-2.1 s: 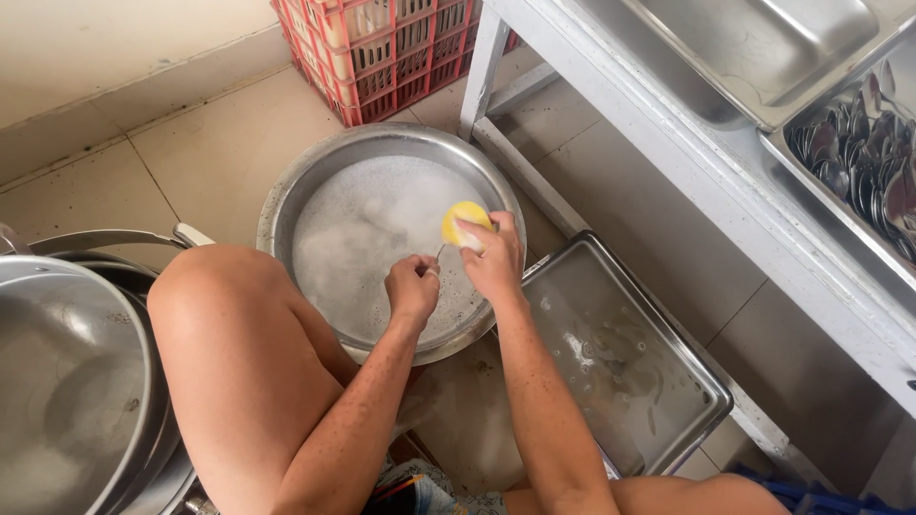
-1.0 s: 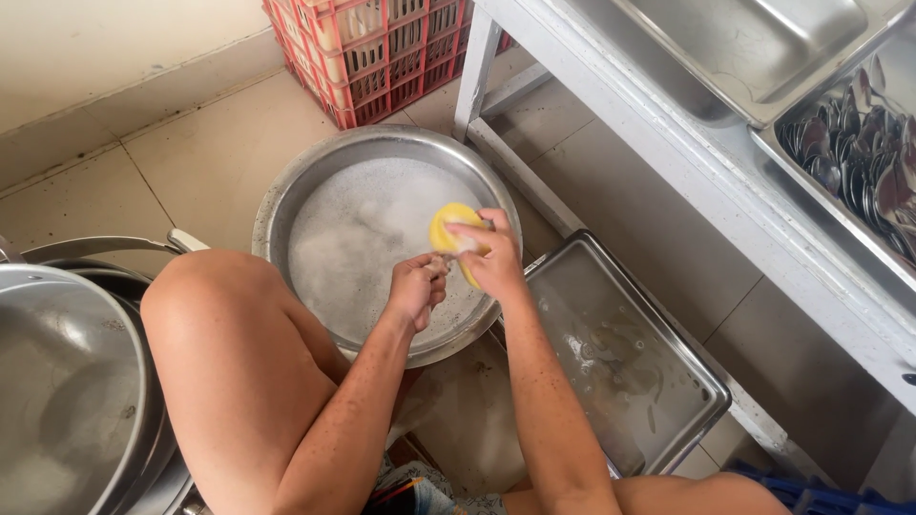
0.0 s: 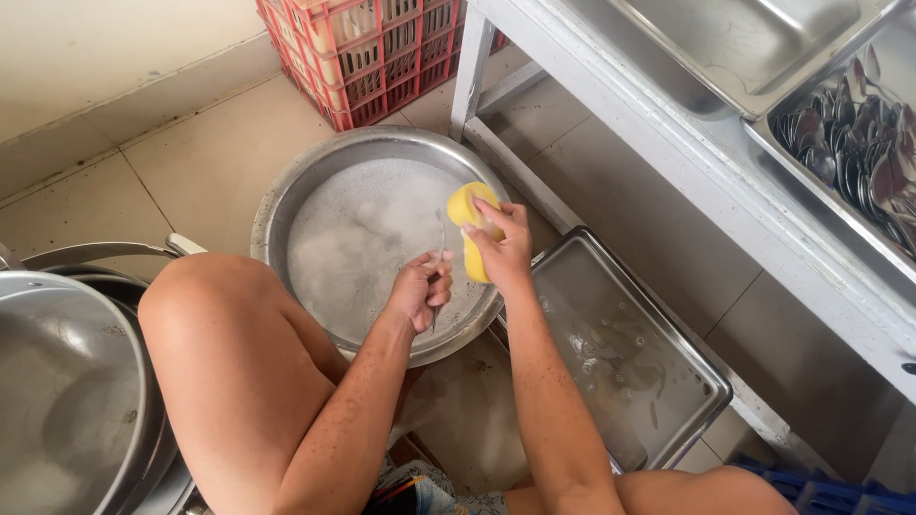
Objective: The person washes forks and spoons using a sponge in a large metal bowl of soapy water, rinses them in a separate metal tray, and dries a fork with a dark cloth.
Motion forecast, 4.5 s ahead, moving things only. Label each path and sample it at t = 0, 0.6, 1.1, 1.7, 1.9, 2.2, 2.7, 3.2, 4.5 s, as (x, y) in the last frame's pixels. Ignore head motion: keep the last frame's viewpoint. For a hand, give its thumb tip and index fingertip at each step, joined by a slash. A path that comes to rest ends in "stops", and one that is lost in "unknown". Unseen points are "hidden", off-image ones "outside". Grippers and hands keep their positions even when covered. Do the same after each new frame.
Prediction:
metal fork: (438, 267) (439, 271) (401, 252) (393, 235) (404, 234) (413, 238) (411, 245) (434, 239) (435, 266)
yellow sponge: (475, 225) (439, 253) (424, 272) (450, 243) (435, 235) (443, 235) (435, 232) (488, 249) (460, 248)
left hand: (440, 260)/(446, 254) (421, 250)/(425, 233) (375, 229)/(382, 234) (374, 229)/(380, 225) (388, 235)/(399, 219) (387, 231)/(398, 214) (382, 229)/(401, 210) (371, 217)/(413, 207) (439, 258)/(448, 278)
right hand: (463, 230)/(473, 203) (451, 267)/(430, 250) (447, 288)/(429, 281) (454, 255)/(444, 228) (437, 249)/(430, 219) (442, 245)/(434, 219) (442, 245)/(433, 218) (477, 251)/(483, 230) (465, 253)/(456, 226)

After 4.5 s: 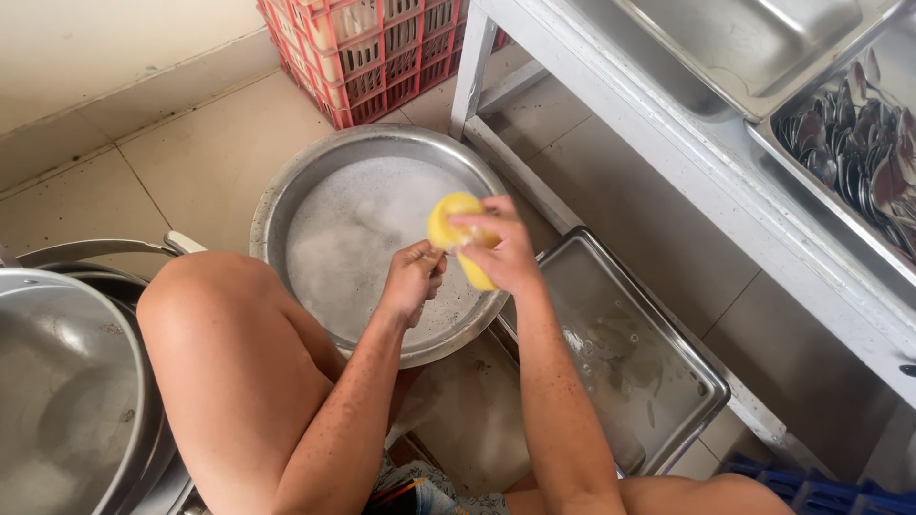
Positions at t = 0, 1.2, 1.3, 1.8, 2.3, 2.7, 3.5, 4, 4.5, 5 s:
metal fork: (435, 255) (436, 248) (437, 247) (428, 246) (408, 242) (552, 291) (647, 380) (624, 381) (616, 387) (629, 385)
yellow sponge: (461, 233) (487, 215) (477, 221) (483, 221) (384, 316) (435, 337) hidden hidden hidden hidden
left hand: (439, 247)/(448, 267) (435, 257)/(438, 254) (435, 251)/(437, 248) (422, 251)/(423, 247) (416, 248)/(416, 245) (549, 287)/(548, 282) (649, 377)/(633, 340) (609, 359)/(595, 350) (604, 366)/(588, 350) (622, 377)/(598, 356)
right hand: (465, 242)/(457, 214) (482, 230)/(480, 204) (471, 233)/(468, 208) (476, 235)/(476, 211) (427, 298)/(416, 287) (606, 306)/(585, 290) (671, 423)/(679, 422) (660, 408)/(663, 414) (637, 399)/(653, 411) (652, 393)/(668, 418)

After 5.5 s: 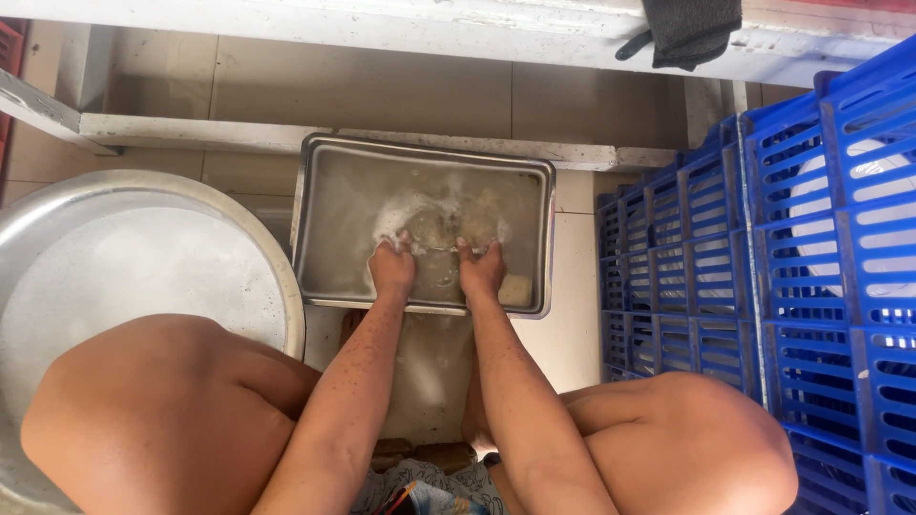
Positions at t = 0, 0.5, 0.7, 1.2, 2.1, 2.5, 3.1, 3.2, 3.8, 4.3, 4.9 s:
metal fork: (437, 249) (440, 247) (431, 247) (424, 246) (436, 225) (445, 250) (437, 266) stops
left hand: (407, 246)/(404, 255) (413, 237)/(405, 245) (392, 229)/(399, 240) (423, 243)/(418, 247) (432, 231)/(437, 230) (433, 261)/(435, 267) (435, 267)/(432, 272) (432, 266)/(428, 272) (433, 266)/(436, 266) (440, 262)/(433, 268) (436, 259)/(433, 269)
right hand: (460, 240)/(487, 243) (466, 239)/(484, 244) (464, 238)/(478, 245) (443, 250)/(451, 247) (461, 241)/(457, 234) (452, 248)/(460, 241) (459, 244)/(456, 252) (452, 246)/(453, 254) (461, 248)/(462, 246) (454, 246)/(457, 252) (456, 248)/(453, 256)

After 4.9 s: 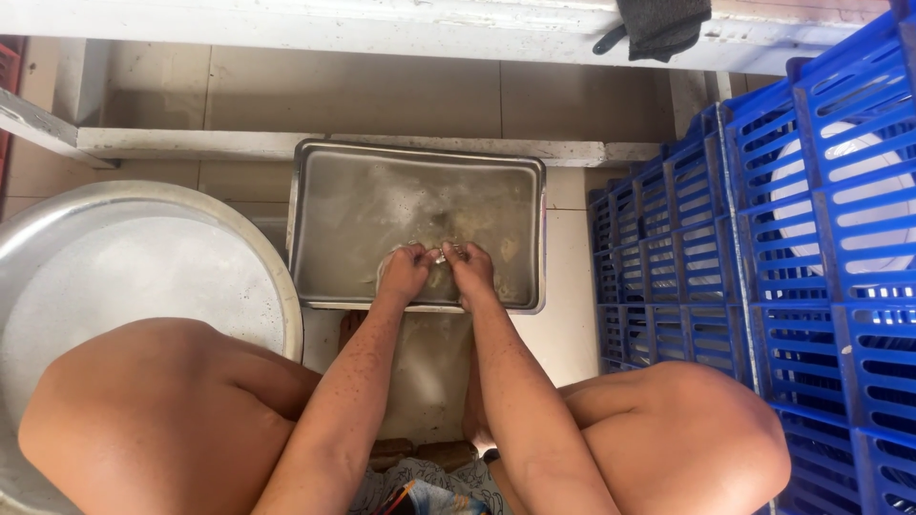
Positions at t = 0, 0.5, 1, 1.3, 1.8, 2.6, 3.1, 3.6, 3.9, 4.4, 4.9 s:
metal fork: (431, 259) (433, 257) (429, 252) (432, 255) (429, 250) (419, 253) (420, 252) (420, 251) (410, 250) (381, 242) (419, 246)
left hand: (433, 254)/(429, 264) (425, 259)/(428, 263) (399, 247)/(402, 245) (418, 257)/(404, 252) (409, 250)/(410, 250) (436, 250)/(411, 257) (427, 243)/(409, 257) (439, 246)/(413, 257) (436, 248)/(406, 256) (416, 254)/(411, 256) (418, 240)/(410, 247)
right hand: (452, 244)/(450, 252) (464, 240)/(461, 244) (486, 240)/(481, 245) (456, 241)/(476, 242) (465, 236)/(479, 237) (459, 240)/(452, 249) (454, 241)/(450, 250) (447, 240)/(453, 251) (477, 234)/(459, 248) (381, 233)/(378, 245) (450, 230)/(459, 226)

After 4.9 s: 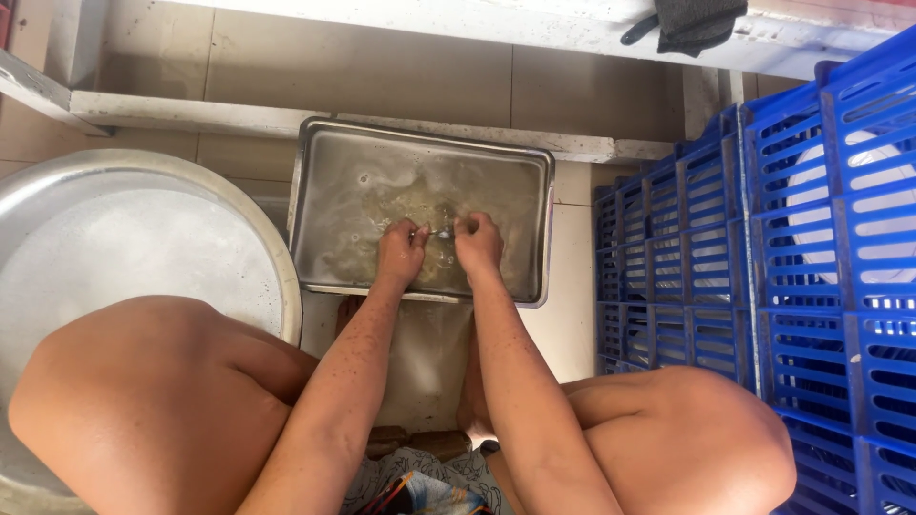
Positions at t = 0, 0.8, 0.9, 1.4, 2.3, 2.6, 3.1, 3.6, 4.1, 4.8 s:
metal fork: (426, 233) (426, 239) (427, 238) (429, 239) (431, 240) (422, 245) (420, 245) (431, 244) (430, 249) (419, 252)
left hand: (426, 227)/(417, 234) (437, 234)/(417, 238) (430, 231)/(415, 239) (440, 238)/(418, 240) (434, 235)/(417, 242) (438, 243)/(432, 242) (441, 244)/(431, 247) (433, 247)/(430, 249) (439, 250)/(429, 252) (431, 248)/(428, 252)
right hand: (460, 219)/(468, 215) (457, 233)/(461, 232) (465, 233)/(462, 232) (460, 231)/(469, 231) (459, 235)/(462, 236) (470, 237)/(467, 238) (453, 237)/(454, 240) (459, 242)/(455, 243) stops

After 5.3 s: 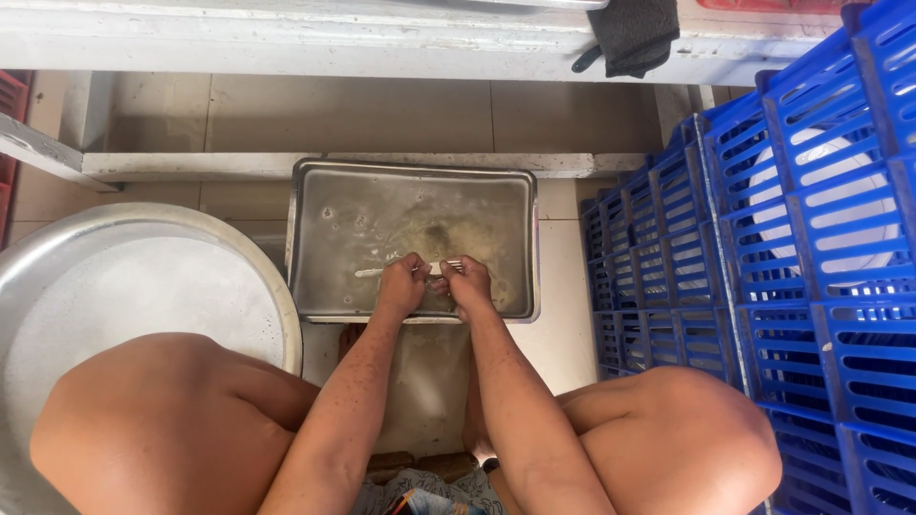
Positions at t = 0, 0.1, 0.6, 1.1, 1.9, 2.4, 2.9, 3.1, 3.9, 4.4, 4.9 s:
metal fork: (411, 269) (411, 269) (430, 263) (429, 262) (432, 266) stops
left hand: (424, 266)/(423, 271) (426, 265)/(423, 272) (409, 262)/(410, 265) (406, 258)/(387, 262) (426, 276)/(427, 271) (432, 269)/(427, 274) (434, 272)/(429, 271) (431, 270)/(430, 276) (424, 276)/(421, 275) (430, 277)/(428, 271) (435, 273)/(434, 273)
right hand: (443, 264)/(441, 261) (444, 261)/(440, 265) (465, 254)/(457, 262) (460, 255)/(458, 261) (442, 260)/(440, 261) (448, 261)/(446, 259) (448, 258)/(444, 264) (444, 257)/(443, 261) (443, 261)/(441, 262) (447, 267)/(447, 258) (443, 261)/(446, 261)

